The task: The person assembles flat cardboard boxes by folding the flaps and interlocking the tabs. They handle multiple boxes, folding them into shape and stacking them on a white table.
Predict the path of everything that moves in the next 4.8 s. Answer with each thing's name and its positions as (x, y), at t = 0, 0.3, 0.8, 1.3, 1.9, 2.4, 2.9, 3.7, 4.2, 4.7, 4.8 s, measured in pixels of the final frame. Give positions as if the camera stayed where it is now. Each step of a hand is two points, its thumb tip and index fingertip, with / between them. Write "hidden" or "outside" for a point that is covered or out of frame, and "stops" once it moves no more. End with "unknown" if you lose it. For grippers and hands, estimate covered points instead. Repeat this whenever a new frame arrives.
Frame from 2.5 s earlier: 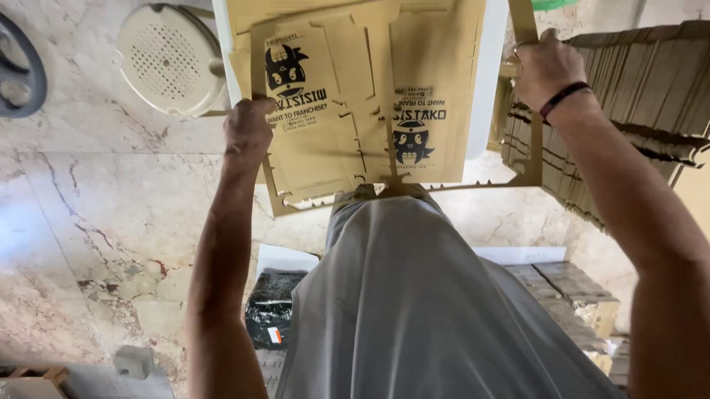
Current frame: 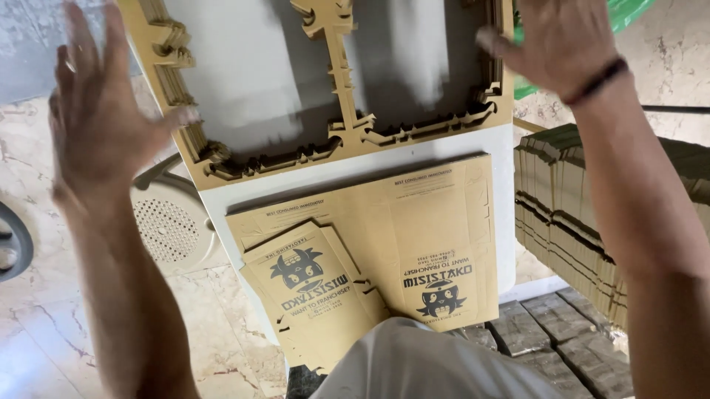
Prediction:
bunch of printed cardboard box blanks: (314, 297) (314, 297) (314, 297) (314, 297) (341, 285) (331, 301) (331, 301) (322, 313) (323, 296) (322, 310) (321, 310)
bunch of printed cardboard box blanks: hidden hidden hidden hidden hidden hidden (384, 291) (405, 316) (407, 304) stops
left hand: (201, 120)/(121, 10) (252, 180)/(241, 160) (255, 175)/(245, 158) (297, 342)/(270, 335) (402, 354)/(387, 336) (335, 377)/(330, 363) (354, 381)/(347, 362) (335, 390)/(326, 381) (345, 374)/(333, 365) (336, 388)/(332, 380) (340, 391)/(333, 379)

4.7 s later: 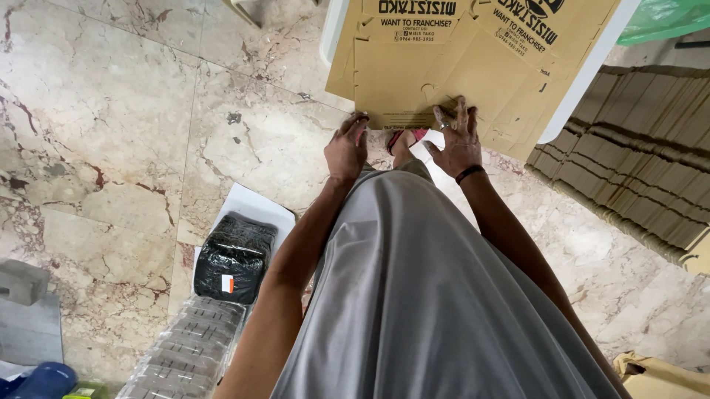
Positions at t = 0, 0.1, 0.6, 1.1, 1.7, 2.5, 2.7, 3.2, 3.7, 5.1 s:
bunch of printed cardboard box blanks: (405, 39) (405, 38) (403, 39) (402, 38) (405, 29) (419, 18) (412, 27) (383, 14) (378, 2) (282, 20)
bunch of printed cardboard box blanks: (510, 47) (510, 45) (509, 46) (509, 47) (506, 45) (519, 52) (524, 57) (480, 39) (453, 49) (412, 51)
left hand: (365, 133)/(368, 121) (368, 138)/(369, 120) (371, 137)/(371, 121) (372, 126)/(368, 115) (377, 108)/(374, 110) (377, 72)/(372, 60) (366, 95)/(363, 93) (370, 102)/(369, 91) (402, 101)/(387, 100) (273, 77)/(272, 70)
right hand: (425, 143)/(435, 107) (424, 144)/(434, 107) (423, 147)/(436, 107) (423, 148)/(437, 106) (442, 132)/(462, 99) (455, 137)/(473, 103) (467, 139)/(469, 130) (445, 139)/(439, 140) (413, 158)/(413, 134) (412, 118)/(387, 132)

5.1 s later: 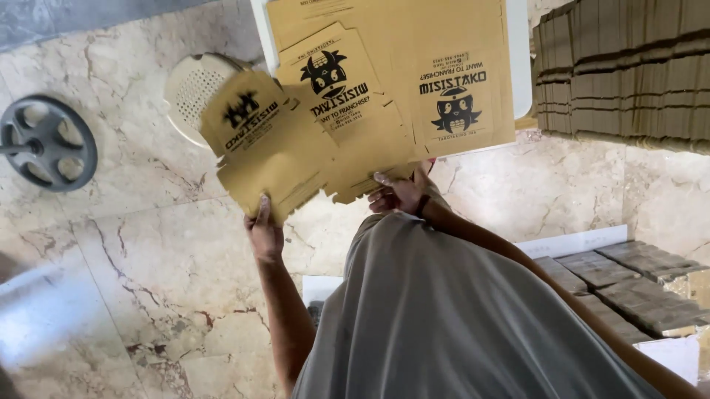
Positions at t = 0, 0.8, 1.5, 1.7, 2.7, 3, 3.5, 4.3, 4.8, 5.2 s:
bunch of printed cardboard box blanks: (264, 144) (358, 91) (376, 66) stops
bunch of printed cardboard box blanks: (353, 116) (662, 105) outside outside outside outside outside outside outside outside
left hand: (263, 194)/(261, 189) (365, 149)/(349, 146) (632, 62)/outside (688, 47)/outside outside outside outside outside outside outside
right hand: (381, 164)/(371, 184) (675, 165)/(677, 159) outside outside outside outside outside outside outside outside

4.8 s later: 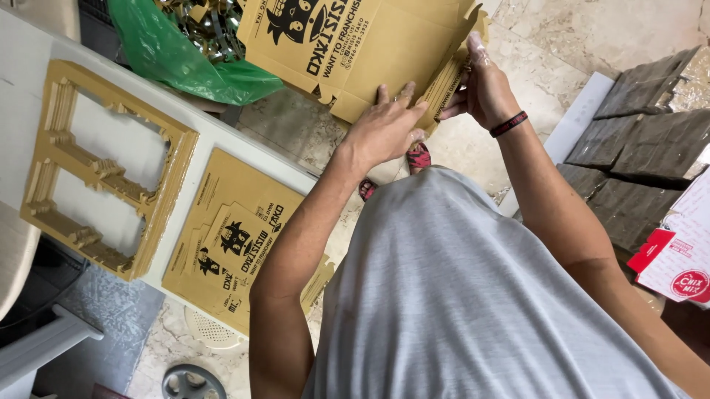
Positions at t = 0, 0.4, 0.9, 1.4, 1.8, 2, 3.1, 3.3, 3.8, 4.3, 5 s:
left hand: (420, 133)/(427, 103) (405, 117)/(409, 118) (387, 119)/(440, 104) (417, 137)/(423, 113) (380, 101)/(387, 101) (373, 100)/(382, 100) (426, 151)/(420, 115) (412, 144)/(419, 119) (412, 144)/(420, 123) (411, 142)/(416, 126) (409, 121)/(413, 122)
right hand: (472, 37)/(445, 57) (477, 33)/(444, 64) (476, 33)/(443, 52) (478, 33)/(442, 55) (482, 32)/(436, 57) (482, 33)/(435, 55) (444, 102)/(450, 93) (447, 99)/(445, 94) (447, 100)/(448, 97) (446, 99)/(445, 99) (445, 106)/(445, 104)

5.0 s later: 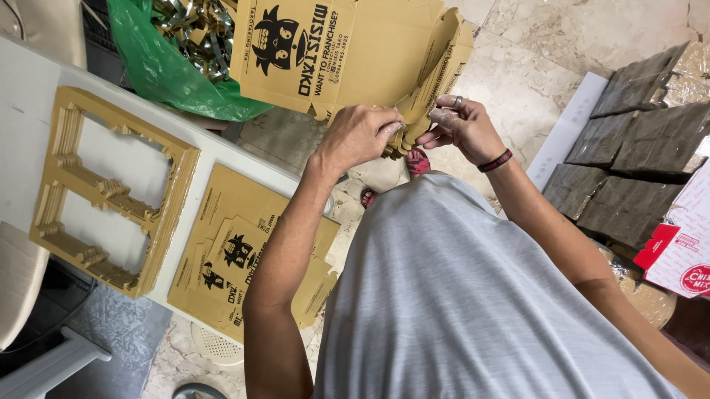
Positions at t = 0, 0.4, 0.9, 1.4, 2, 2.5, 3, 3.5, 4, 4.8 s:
bunch of printed cardboard box blanks: (241, 272) (241, 272) (241, 272) (241, 272) (241, 272) (241, 272) (241, 272) (241, 272) (241, 272) (248, 300)
bunch of printed cardboard box blanks: (351, 61) (354, 59) (354, 58) (352, 56) (346, 51) (346, 50) (329, 33) (345, 67) (264, 233) (268, 280)
left hand: (399, 126)/(402, 128) (395, 130)/(400, 130) (389, 137)/(393, 131) (400, 147)/(396, 134) (385, 123)/(392, 114) (378, 126)/(395, 102) (331, 124)/(338, 99) (396, 193)/(395, 174) (210, 303)/(202, 302) (213, 277)/(207, 272)
right hand: (434, 111)/(434, 109) (439, 110)/(453, 86) (415, 122)/(413, 125) (415, 130)/(415, 130) (419, 136)/(420, 137) (420, 135)/(421, 135) (447, 119)/(447, 123) (419, 109)/(428, 90) (315, 243)/(317, 232) (318, 292)/(327, 294)

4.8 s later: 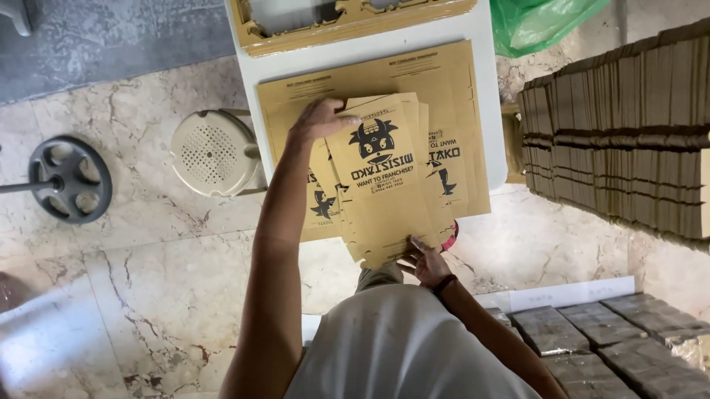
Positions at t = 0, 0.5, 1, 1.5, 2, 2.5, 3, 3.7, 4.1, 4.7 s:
bunch of printed cardboard box blanks: (377, 183) (396, 186) (409, 159) (400, 192) (400, 193) (400, 194) (412, 170) (414, 167) (418, 187) (387, 196)
bunch of printed cardboard box blanks: (386, 180) (397, 185) (412, 159) (405, 195) (404, 196) (404, 197) (417, 173) (420, 171) (422, 191) (390, 198)
left hand: (354, 122)/(343, 108) (293, 159)/(300, 131) (322, 149)/(319, 148) (338, 186)/(330, 157) (338, 180)/(328, 172) (329, 180)/(318, 177) (343, 168)/(332, 139) (339, 152)/(335, 135) (349, 159)/(342, 140) (313, 177)/(307, 168)
right hand: (411, 235)/(404, 240) (480, 236)/(476, 224) (491, 191)/(491, 177) (474, 222)/(479, 205) (475, 217)/(480, 205) (485, 227)/(492, 216) (485, 195)/(512, 170) (485, 206)/(490, 199) (505, 203)/(493, 213) (480, 214)/(474, 216)

